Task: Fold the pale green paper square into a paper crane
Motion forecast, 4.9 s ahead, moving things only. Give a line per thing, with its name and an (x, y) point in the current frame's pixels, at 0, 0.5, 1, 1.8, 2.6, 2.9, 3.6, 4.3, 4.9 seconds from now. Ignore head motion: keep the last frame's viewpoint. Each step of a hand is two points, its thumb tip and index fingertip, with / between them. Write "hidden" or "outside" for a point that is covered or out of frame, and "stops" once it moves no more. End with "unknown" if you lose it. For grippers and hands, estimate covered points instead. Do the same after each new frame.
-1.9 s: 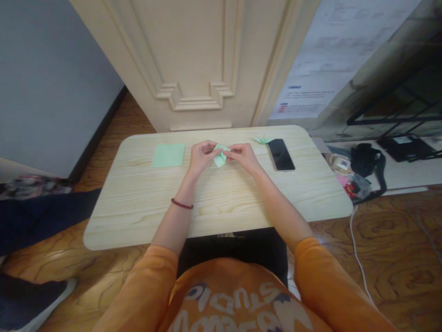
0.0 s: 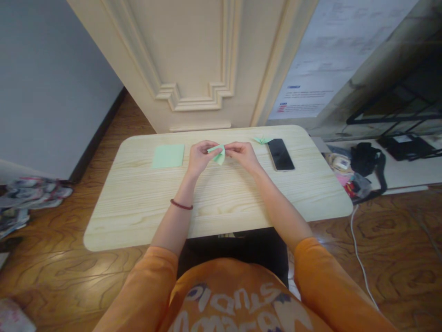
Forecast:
partly folded pale green paper: (218, 154) (220, 154) (221, 151) (224, 153) (227, 151) (226, 150) (226, 157) stops
right hand: (224, 152)/(222, 150) (223, 151)/(223, 147) (221, 148)/(223, 147) (222, 149)/(223, 145) (226, 144)/(229, 143) (226, 146)/(228, 142) (223, 148)/(225, 147) (222, 148)/(222, 147) (224, 147)/(225, 149)

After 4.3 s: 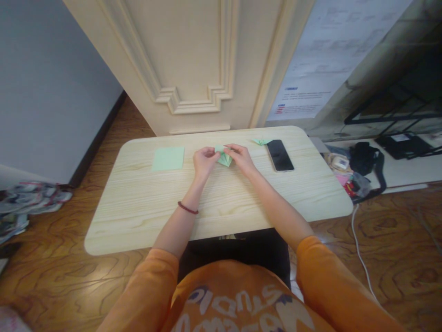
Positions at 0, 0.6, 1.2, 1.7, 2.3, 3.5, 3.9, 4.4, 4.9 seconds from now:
left hand: (219, 153)/(218, 151) (223, 148)/(219, 148) (224, 152)/(222, 149) (223, 152)/(221, 150) (226, 155)/(225, 154) (228, 156)/(224, 156) stops

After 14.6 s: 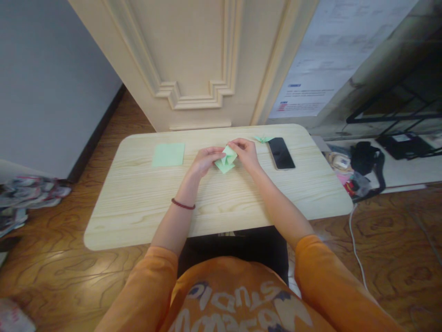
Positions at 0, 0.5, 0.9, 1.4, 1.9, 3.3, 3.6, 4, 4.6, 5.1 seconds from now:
partly folded pale green paper: (226, 160) (225, 160) (226, 161) (226, 161) (226, 162) (227, 157) (227, 154) (224, 154) (222, 153) (220, 151)
left hand: (228, 155)/(225, 151) (228, 155)/(225, 150) (229, 154)/(225, 152) (230, 153)/(225, 154) (229, 153)/(225, 154) (227, 151)/(224, 149) (227, 151)/(221, 147) (225, 148)/(219, 144) (221, 147)/(217, 144) (219, 142)/(214, 141)
right hand: (227, 143)/(229, 147) (224, 145)/(231, 150) (224, 146)/(232, 151) (227, 145)/(230, 150) (226, 146)/(227, 150) (230, 141)/(229, 145) (228, 140)/(228, 143) (224, 147)/(222, 148) (222, 149)/(220, 149) (222, 148)/(216, 148)

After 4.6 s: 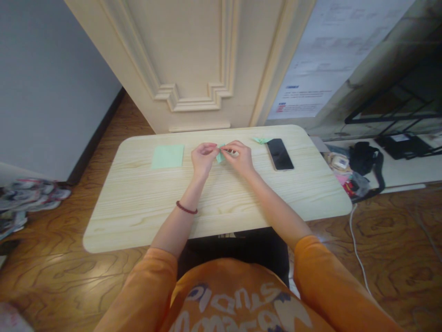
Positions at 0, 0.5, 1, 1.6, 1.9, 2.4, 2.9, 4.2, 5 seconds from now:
partly folded pale green paper: (221, 154) (219, 152) (225, 156) (227, 155) (227, 155) (227, 154) (230, 151) (231, 150) (227, 154)
left hand: (220, 149)/(216, 146) (218, 144)/(213, 143) (223, 148)/(218, 145) (228, 154)/(222, 147) (229, 156)/(224, 149) (231, 158)/(222, 153) (230, 166)/(224, 149) (226, 161)/(226, 150) (228, 158)/(222, 152)
right hand: (221, 150)/(219, 150) (221, 150)/(215, 149) (223, 146)/(226, 149) (226, 146)/(229, 150) (228, 146)/(230, 149) (228, 146)/(230, 149) (231, 143)/(233, 146) (232, 143)/(234, 146) (226, 145)/(229, 147)

